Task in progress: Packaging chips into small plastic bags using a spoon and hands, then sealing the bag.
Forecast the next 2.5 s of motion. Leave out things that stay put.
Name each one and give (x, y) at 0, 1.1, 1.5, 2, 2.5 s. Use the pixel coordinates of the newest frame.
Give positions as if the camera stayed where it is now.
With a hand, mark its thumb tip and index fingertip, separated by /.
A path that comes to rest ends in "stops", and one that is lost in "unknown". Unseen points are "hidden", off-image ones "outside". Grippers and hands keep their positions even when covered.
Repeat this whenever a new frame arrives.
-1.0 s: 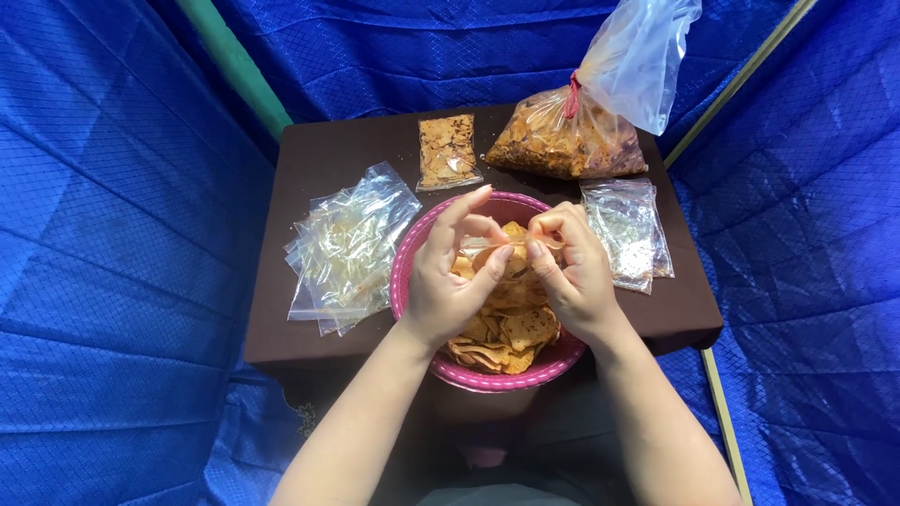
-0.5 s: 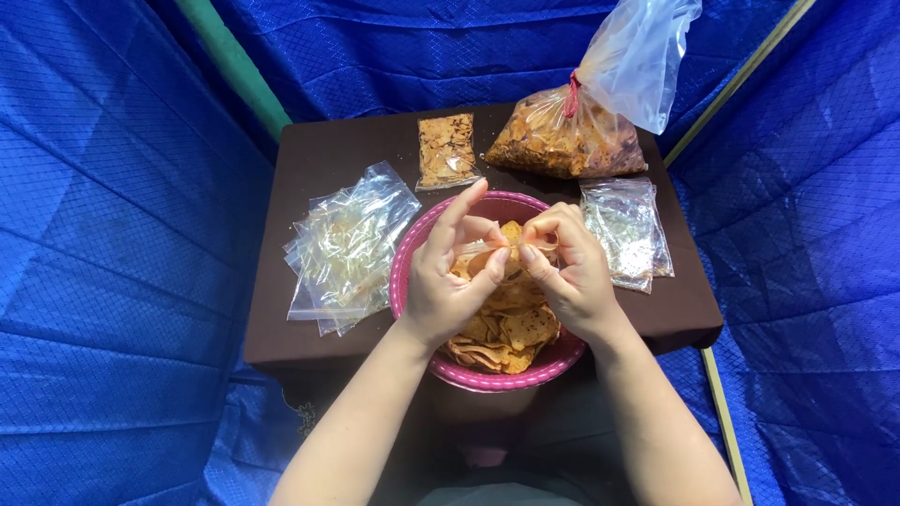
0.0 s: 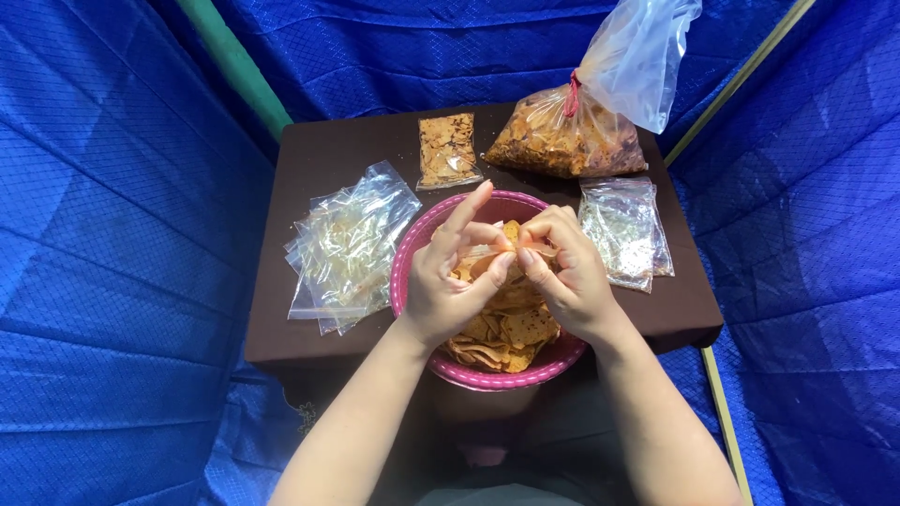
left hand: (510, 261)/(485, 190) (498, 249)/(455, 175) (492, 249)/(447, 174) (480, 239)/(425, 169) (481, 235)/(421, 172)
right hand: (522, 247)/(520, 253) (536, 230)/(542, 235) (549, 224)/(552, 231) (566, 216)/(570, 227) (508, 241)/(514, 232)

